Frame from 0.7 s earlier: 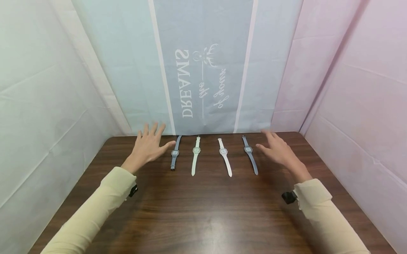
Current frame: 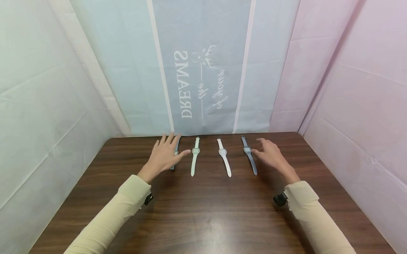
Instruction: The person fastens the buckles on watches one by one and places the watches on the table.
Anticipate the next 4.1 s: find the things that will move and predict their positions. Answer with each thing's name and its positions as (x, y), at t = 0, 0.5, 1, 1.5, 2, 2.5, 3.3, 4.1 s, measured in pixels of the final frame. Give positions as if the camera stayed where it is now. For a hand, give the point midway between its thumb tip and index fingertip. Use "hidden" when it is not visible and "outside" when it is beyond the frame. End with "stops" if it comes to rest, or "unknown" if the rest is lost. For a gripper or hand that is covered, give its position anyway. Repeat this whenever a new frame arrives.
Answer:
blue-gray strap watch: (247, 150) (247, 150) (247, 150) (247, 150) (248, 149) (247, 146) (242, 140) (232, 140)
left hand: (187, 142) (200, 149) (207, 153) (212, 154) (214, 155) (216, 156) (226, 174) (219, 151)
right hand: (259, 144) (253, 145) (251, 150) (251, 150) (250, 149) (251, 146) (245, 137) (235, 138)

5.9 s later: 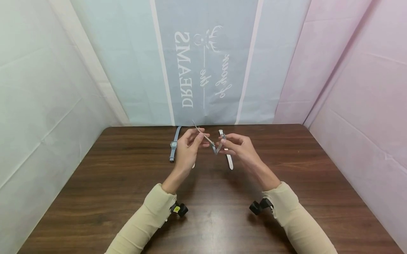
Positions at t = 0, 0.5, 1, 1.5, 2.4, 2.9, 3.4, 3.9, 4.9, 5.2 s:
left hand: (207, 132) (208, 133) (208, 132) (212, 136) (218, 144) (220, 145) (220, 145) (220, 143) stops
right hand: (223, 141) (226, 138) (227, 136) (230, 134) (228, 134) (227, 135) stops

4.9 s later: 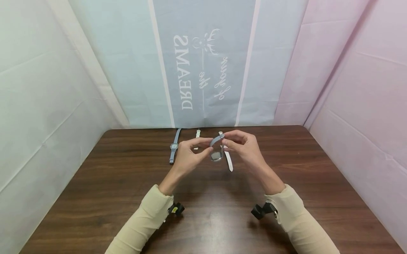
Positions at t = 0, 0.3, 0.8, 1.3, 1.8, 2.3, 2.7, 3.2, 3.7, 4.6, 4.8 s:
right hand: (225, 139) (225, 139) (225, 139) (224, 140) (225, 138) (224, 139) (224, 141) (222, 141) (221, 143) stops

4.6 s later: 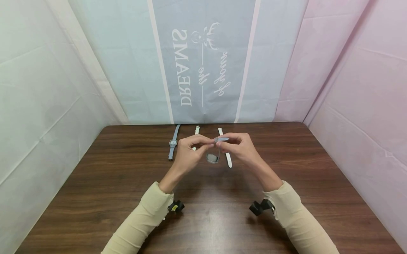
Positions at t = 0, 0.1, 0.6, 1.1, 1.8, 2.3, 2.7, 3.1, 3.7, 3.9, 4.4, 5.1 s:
left hand: (217, 145) (218, 146) (219, 146) (217, 145) (218, 146) (220, 143) (217, 140) stops

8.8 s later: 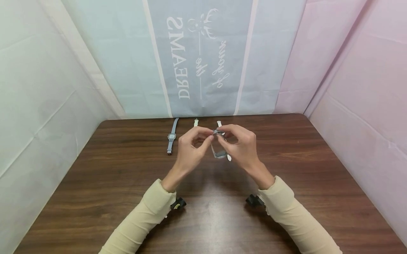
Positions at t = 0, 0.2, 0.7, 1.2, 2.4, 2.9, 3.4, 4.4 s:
blue-gray strap watch: (221, 154) (222, 153) (219, 153) (214, 149) (222, 149) (221, 149) (220, 152) (219, 163)
left hand: (216, 135) (216, 133) (214, 131) (212, 132) (212, 135) (211, 137) (209, 141) (208, 154)
right hand: (222, 132) (219, 133) (217, 137) (216, 137) (218, 136) (217, 137) (217, 140) (216, 150)

